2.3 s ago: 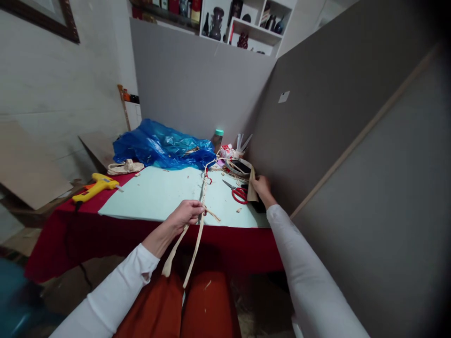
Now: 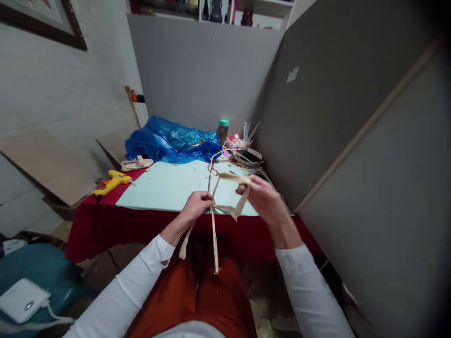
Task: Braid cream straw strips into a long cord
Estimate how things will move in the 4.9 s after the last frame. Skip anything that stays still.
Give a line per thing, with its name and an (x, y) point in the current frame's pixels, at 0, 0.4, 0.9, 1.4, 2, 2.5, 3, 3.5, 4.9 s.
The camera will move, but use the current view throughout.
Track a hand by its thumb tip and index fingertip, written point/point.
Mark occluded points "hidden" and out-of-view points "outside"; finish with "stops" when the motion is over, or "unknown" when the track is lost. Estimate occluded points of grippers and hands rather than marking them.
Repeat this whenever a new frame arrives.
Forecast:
wide cream husk leaf: (241, 185) (273, 161) (267, 180) stops
right hand: (252, 184)/(250, 186) (268, 156)/(272, 158) (216, 186)/(213, 188) (217, 203)/(216, 206) (220, 204)/(220, 209) (213, 198)/(214, 205) (220, 200)/(219, 202) (222, 201)/(221, 205) (214, 205)/(211, 210)

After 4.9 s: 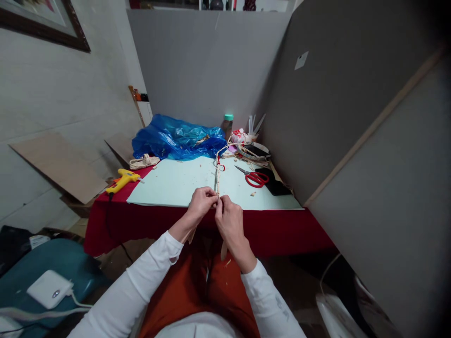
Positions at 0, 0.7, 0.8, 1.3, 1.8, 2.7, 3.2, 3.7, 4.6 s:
left hand: (219, 199)/(217, 199) (220, 194)/(215, 193) (219, 196)/(215, 193) (215, 198)/(212, 195) (207, 196)/(208, 200) (221, 194)/(219, 199) (221, 198)/(220, 200) (218, 200)/(219, 199) (215, 197)/(211, 196)
right hand: (221, 201)/(218, 205) (218, 201)/(216, 203) (217, 204)/(216, 206) (213, 191)/(214, 203) (213, 196)/(211, 205) (218, 194)/(215, 200) (220, 197)/(219, 206) (217, 212)/(212, 208) (215, 189)/(215, 188)

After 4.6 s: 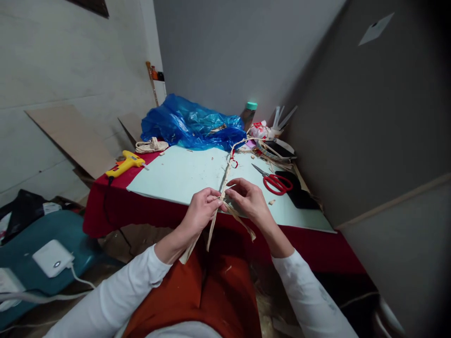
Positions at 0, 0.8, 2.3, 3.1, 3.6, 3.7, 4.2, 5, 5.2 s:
left hand: (226, 201)/(222, 198) (231, 196)/(229, 196) (228, 193)/(228, 191) (232, 198)/(229, 197) (227, 200)/(223, 197) (227, 201)/(223, 197) (228, 203)/(222, 201) (218, 207)/(217, 213) (219, 209)/(219, 214)
right hand: (227, 191)/(227, 188) (233, 192)/(237, 185) (230, 193)/(238, 186) (236, 200)/(233, 202) (238, 197)/(233, 193) (230, 197)/(226, 193) (239, 197)/(233, 196) (228, 206)/(220, 213) (227, 206)/(220, 216)

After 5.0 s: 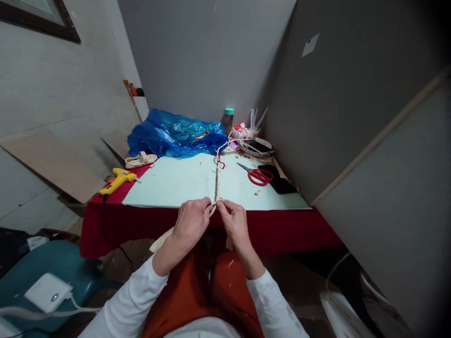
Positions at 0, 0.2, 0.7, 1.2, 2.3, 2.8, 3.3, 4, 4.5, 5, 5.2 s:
left hand: (210, 204)/(211, 210) (211, 206)/(212, 210) (214, 216)/(221, 215) (223, 202)/(222, 205) (220, 205)/(222, 204) (216, 210)/(218, 209) (218, 218)/(222, 216) (224, 204)/(224, 206) (220, 209)/(219, 215) (223, 211)/(221, 217) (220, 208)/(217, 213)
right hand: (219, 201)/(213, 209) (218, 201)/(213, 212) (219, 203)/(215, 211) (220, 202)/(214, 207) (229, 205)/(224, 208) (218, 205)/(215, 212) (221, 206)/(215, 213) (223, 204)/(218, 210) (233, 214)/(229, 218) (225, 224)/(220, 225) (230, 215)/(227, 213)

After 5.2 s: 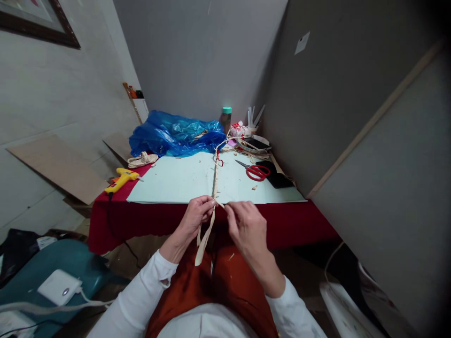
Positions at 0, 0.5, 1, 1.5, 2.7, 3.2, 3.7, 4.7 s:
left hand: (218, 203)/(215, 208) (216, 207)/(213, 219) (221, 223)/(224, 223) (222, 205)/(223, 206) (217, 211)/(215, 218) (216, 210)/(215, 216) (210, 213)/(212, 220) (208, 214)/(211, 217)
right hand: (227, 209)/(224, 208) (219, 205)/(216, 212) (219, 207)/(214, 212) (219, 206)/(216, 212) (225, 215)/(225, 221) (224, 218)/(221, 219) (215, 211)/(209, 210) (217, 211)/(212, 214)

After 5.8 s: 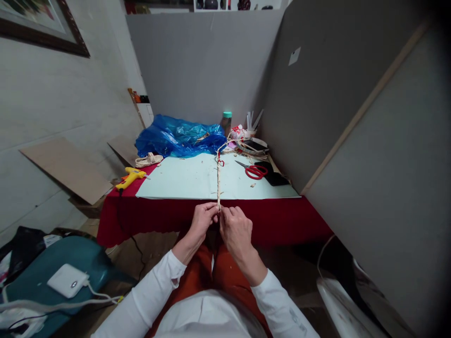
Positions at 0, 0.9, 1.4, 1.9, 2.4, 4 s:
left hand: (222, 207)/(225, 210) (220, 209)/(218, 207) (214, 214)/(216, 219) (219, 222)/(221, 224) (223, 209)/(222, 214) (209, 211)/(211, 216)
right hand: (223, 213)/(222, 215) (218, 206)/(217, 219) (220, 208)/(214, 215) (222, 209)/(216, 210) (220, 209)/(218, 220) (217, 209)/(212, 216)

